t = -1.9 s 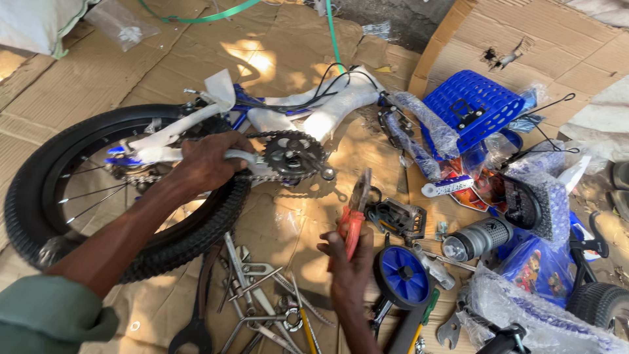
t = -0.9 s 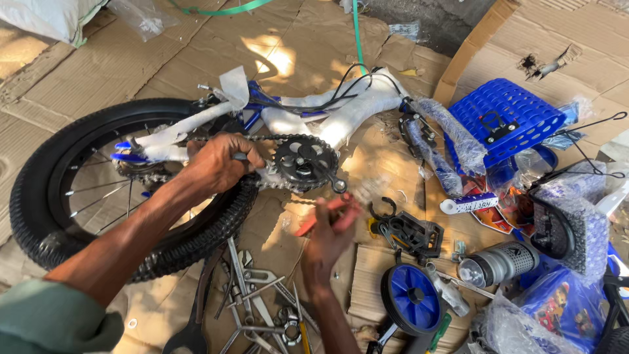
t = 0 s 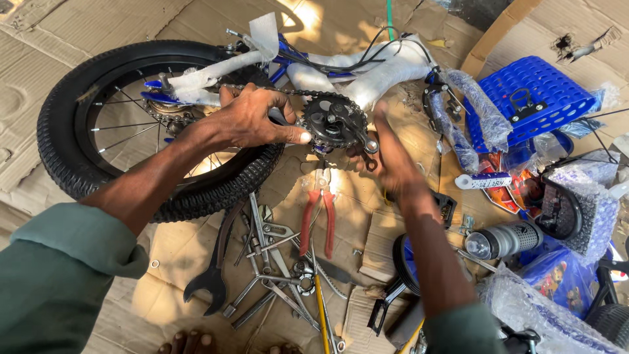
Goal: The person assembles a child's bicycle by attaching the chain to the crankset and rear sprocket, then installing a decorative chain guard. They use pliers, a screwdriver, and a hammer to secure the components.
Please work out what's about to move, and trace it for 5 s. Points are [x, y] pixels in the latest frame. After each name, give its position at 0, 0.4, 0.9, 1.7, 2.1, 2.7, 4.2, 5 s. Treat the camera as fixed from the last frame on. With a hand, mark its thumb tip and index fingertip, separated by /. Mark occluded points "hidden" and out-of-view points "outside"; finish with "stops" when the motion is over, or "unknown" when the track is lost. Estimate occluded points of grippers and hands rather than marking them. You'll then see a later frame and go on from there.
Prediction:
red-handled pliers: [319, 208] [319, 208] [319, 208] [319, 208] [319, 208] [339, 212] [343, 159] [346, 187]
left hand: [306, 145]/[288, 127] [292, 151]/[287, 126] [292, 151]/[291, 124] [293, 143]/[282, 126] [300, 150]/[294, 121] [290, 155]/[281, 129] [284, 158]/[287, 128] [305, 124]/[288, 119]
right hand: [372, 117]/[355, 134] [360, 113]/[354, 118] [357, 118]/[351, 122] [354, 103]/[348, 109] [347, 180]/[348, 171] [338, 197]/[330, 186] [329, 156]/[332, 159] [346, 264]/[355, 260]

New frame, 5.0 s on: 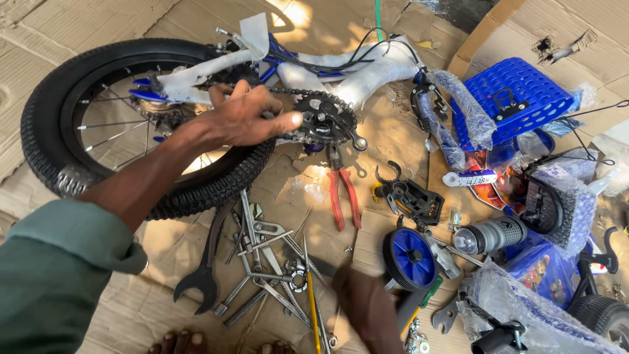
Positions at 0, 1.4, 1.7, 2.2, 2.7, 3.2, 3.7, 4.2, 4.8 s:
large screwdriver with green handle and yellow shaft: [314, 320] outside [358, 5] outside outside outside [396, 266] [317, 252] [317, 252]
blue and white child's bicycle frame with rear wheel and chain: [236, 110] [234, 106] [236, 100] [237, 102] [238, 99] [231, 96] [236, 99] [237, 101] [234, 107]
left hand: [299, 124]/[282, 120] [312, 122]/[314, 109] [312, 117]/[312, 110] [313, 111]/[319, 106] [317, 124]/[311, 124] [316, 117]/[315, 110] [299, 143]/[290, 127] [291, 147]/[287, 126] [285, 153]/[293, 138]
right hand: [341, 263]/[349, 259] outside outside outside outside outside [390, 205]/[387, 198] [370, 114]/[354, 113] [360, 101]/[336, 104]

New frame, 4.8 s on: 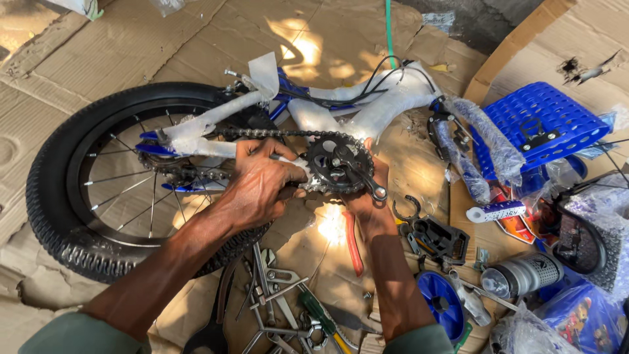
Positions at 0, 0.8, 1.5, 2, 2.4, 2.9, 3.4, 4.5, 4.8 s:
hammer with dark handle: [474, 305] [474, 305] [474, 305] [474, 305] [474, 305] [474, 305] [474, 305] [474, 305] outside
blue and white child's bicycle frame with rear wheel and chain: [241, 152] [242, 150] [241, 163] [252, 149] [250, 158] [248, 151] [249, 159] [251, 163] [251, 164]
left hand: [294, 199]/[302, 184] [314, 204]/[303, 176] [316, 217]/[315, 178] [359, 117]/[348, 120] [370, 152]/[339, 136] [370, 152]/[345, 141] [368, 156]/[340, 139] unknown
right hand: [371, 138]/[346, 143] [360, 131]/[342, 140] [364, 146]/[338, 150] [358, 185]/[309, 193] [376, 198]/[314, 206] [373, 191]/[318, 213] [378, 201]/[323, 222] [414, 333]/[431, 319] [423, 352]/[462, 345]

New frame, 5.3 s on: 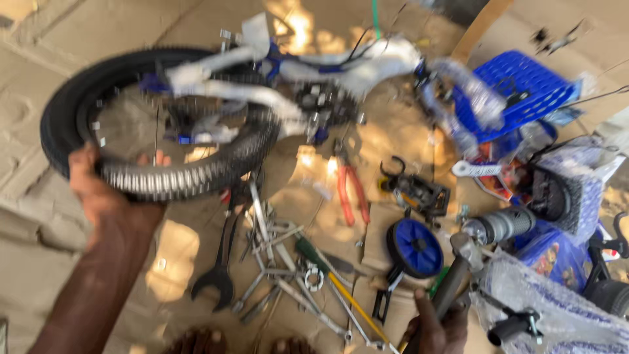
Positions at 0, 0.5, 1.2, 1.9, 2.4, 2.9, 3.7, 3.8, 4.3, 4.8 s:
hammer with dark handle: [448, 287] [406, 176] [361, 123] [377, 122] [360, 113] [358, 114] [258, 209] [284, 193] [327, 196] [307, 193]
left hand: [84, 146]/[112, 147] [230, 151]/[231, 145] [291, 175]/[305, 142] [272, 168]/[305, 144] [269, 175]/[307, 148] [277, 171]/[306, 145] [200, 101]/[192, 68] [200, 102]/[193, 69] [197, 106]/[193, 73] [196, 99]/[193, 68]
right hand: [419, 295]/[433, 299] [411, 183]/[398, 180] [342, 146]/[352, 136] [348, 145]/[366, 125] [344, 145]/[358, 116] [342, 146]/[352, 127] [259, 257]/[261, 215] [264, 235]/[271, 208] [302, 212]/[310, 216] [274, 213]/[285, 205]

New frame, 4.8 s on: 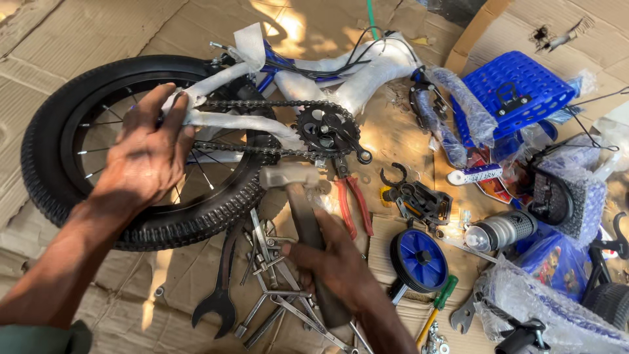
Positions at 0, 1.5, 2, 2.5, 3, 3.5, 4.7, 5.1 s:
red-handled pliers: [349, 198] [349, 198] hidden hidden hidden hidden [373, 209] [330, 247]
hammer with dark handle: [308, 231] [330, 255] [340, 237] stops
blue and white child's bicycle frame with rear wheel and chain: [238, 126] [244, 127] [249, 126] [251, 126] [254, 131] [261, 133] [260, 127] [263, 127]
left hand: [186, 130]/[181, 98] [220, 122]/[215, 104] [346, 112]/[314, 113] [353, 121]/[322, 112] [344, 121]/[333, 120] [349, 124]/[325, 121] [355, 113]/[334, 110] [354, 115]/[328, 112]
right hand: [273, 251]/[284, 238] [318, 267]/[323, 247] [334, 141]/[321, 157] [336, 147]/[314, 171] [324, 149]/[315, 155] [336, 165]/[323, 176] [360, 197]/[363, 209] [332, 247]/[312, 227]

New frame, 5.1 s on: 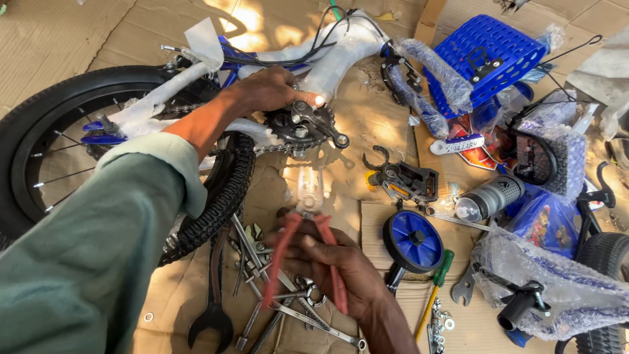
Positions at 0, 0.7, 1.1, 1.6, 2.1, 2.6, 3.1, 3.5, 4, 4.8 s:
red-handled pliers: [307, 241] [303, 220] [295, 214] [312, 257] [262, 293] stops
hammer with dark handle: [308, 231] [308, 231] [308, 231] [308, 231] [306, 243] [292, 249] [277, 213] [257, 211] [244, 237] [256, 238]
blue and white child's bicycle frame with rear wheel and chain: [226, 126] [223, 125] [219, 126] [222, 129] [207, 125] [205, 123] [223, 127] [221, 127] [215, 132] [215, 138]
left hand: [320, 103]/[294, 102] [320, 102]/[293, 100] [319, 101]/[294, 93] [318, 103]/[285, 105] [308, 84]/[294, 93] [311, 92]/[291, 100] [301, 84]/[292, 91] [299, 85]/[292, 90] [296, 87]/[290, 89] [298, 91]/[288, 89]
right hand: [310, 241]/[289, 223] [316, 207]/[273, 203] [297, 211]/[278, 207] [290, 255]/[289, 251] [303, 245]/[317, 228] [279, 250]/[290, 234] [257, 222]/[264, 202] [245, 219]/[246, 207] [252, 237]/[258, 230] [262, 248]/[261, 237]

